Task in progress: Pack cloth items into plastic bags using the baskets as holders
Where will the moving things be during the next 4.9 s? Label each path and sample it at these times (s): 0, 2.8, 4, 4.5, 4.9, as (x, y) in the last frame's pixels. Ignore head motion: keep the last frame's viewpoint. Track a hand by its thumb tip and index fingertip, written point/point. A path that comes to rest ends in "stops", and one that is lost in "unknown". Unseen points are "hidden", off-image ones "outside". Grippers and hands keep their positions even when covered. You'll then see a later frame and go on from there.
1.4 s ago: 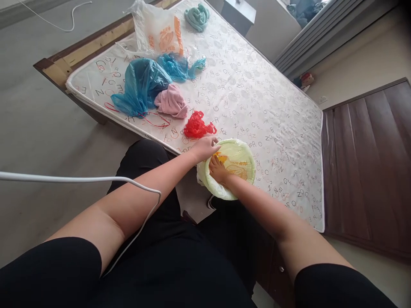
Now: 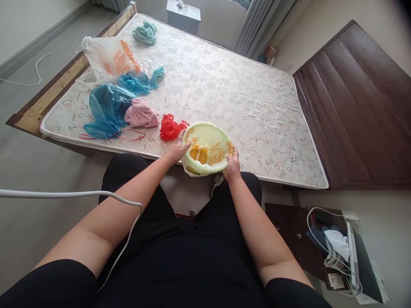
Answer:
clear plastic bag with yellow-orange print: (207, 149) (209, 151) (205, 147) (204, 140) (187, 157)
red plastic bag: (171, 128) (171, 128) (171, 131) (155, 117) (179, 187)
left hand: (191, 142)/(188, 131) (189, 151)/(180, 137) (173, 143)/(168, 141) (150, 128)/(144, 126) (180, 179)/(174, 172)
right hand: (226, 155)/(234, 146) (226, 154)/(230, 142) (219, 169)/(221, 165) (220, 148)/(227, 143) (174, 185)/(180, 165)

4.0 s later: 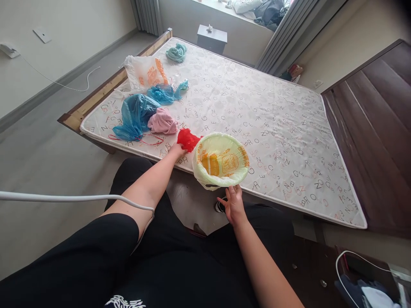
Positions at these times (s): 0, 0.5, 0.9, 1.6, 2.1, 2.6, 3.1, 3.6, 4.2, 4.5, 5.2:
red plastic bag: (187, 139) (175, 125) (188, 198) (189, 190) (192, 173) (234, 160) (224, 160) (212, 158) stops
left hand: (188, 151)/(184, 149) (169, 135)/(164, 133) (191, 189)/(186, 182) unknown
right hand: (232, 185)/(234, 180) (235, 163)/(244, 158) (185, 195)/(193, 175) (174, 197)/(172, 187) (188, 188)/(184, 174) (226, 168)/(244, 159) (231, 165)/(250, 157) (239, 166)/(245, 158) (244, 168)/(248, 161) (251, 169)/(255, 164) (237, 181)/(234, 180)

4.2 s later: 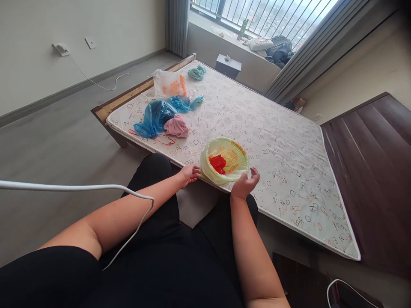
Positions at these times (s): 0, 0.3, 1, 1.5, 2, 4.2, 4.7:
clear plastic bag with yellow-orange print: (227, 159) (227, 159) (227, 159) (227, 159) (233, 157) (235, 149) (236, 140)
left hand: (195, 163)/(199, 169) (195, 163)/(199, 169) (193, 158)/(197, 163) (197, 160)/(199, 164) (202, 162)/(205, 165) (205, 143)/(205, 144) (207, 136)/(210, 134)
right hand: (246, 173)/(251, 168) (252, 176)/(256, 173) (237, 187)/(235, 186) (236, 186)/(231, 185) (233, 183)/(232, 182) (242, 163)/(243, 163) (236, 157)/(237, 156)

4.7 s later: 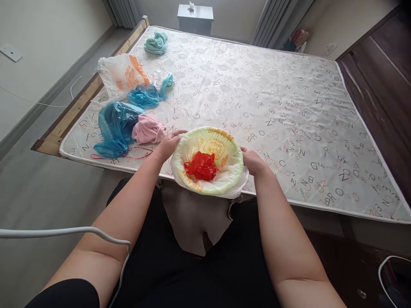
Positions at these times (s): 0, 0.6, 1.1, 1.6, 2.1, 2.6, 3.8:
light green plastic basket: (207, 162) (206, 172) (210, 175) (210, 177) (208, 177) (207, 173) (205, 166)
clear plastic bag with yellow-orange print: (210, 156) (208, 171) (211, 174) (211, 176) (210, 176) (209, 173) (207, 164)
left hand: (181, 138)/(187, 133) (192, 149)/(193, 145) (200, 145)/(200, 145) (198, 150)/(194, 149) (196, 150)/(193, 147) (192, 147)/(190, 146) (186, 135)/(185, 135)
right hand: (229, 155)/(230, 151) (227, 145)/(230, 144) (231, 139)/(234, 141) (228, 140)/(230, 146) (221, 154)/(226, 153) (222, 151)/(227, 148) (229, 138)/(230, 139)

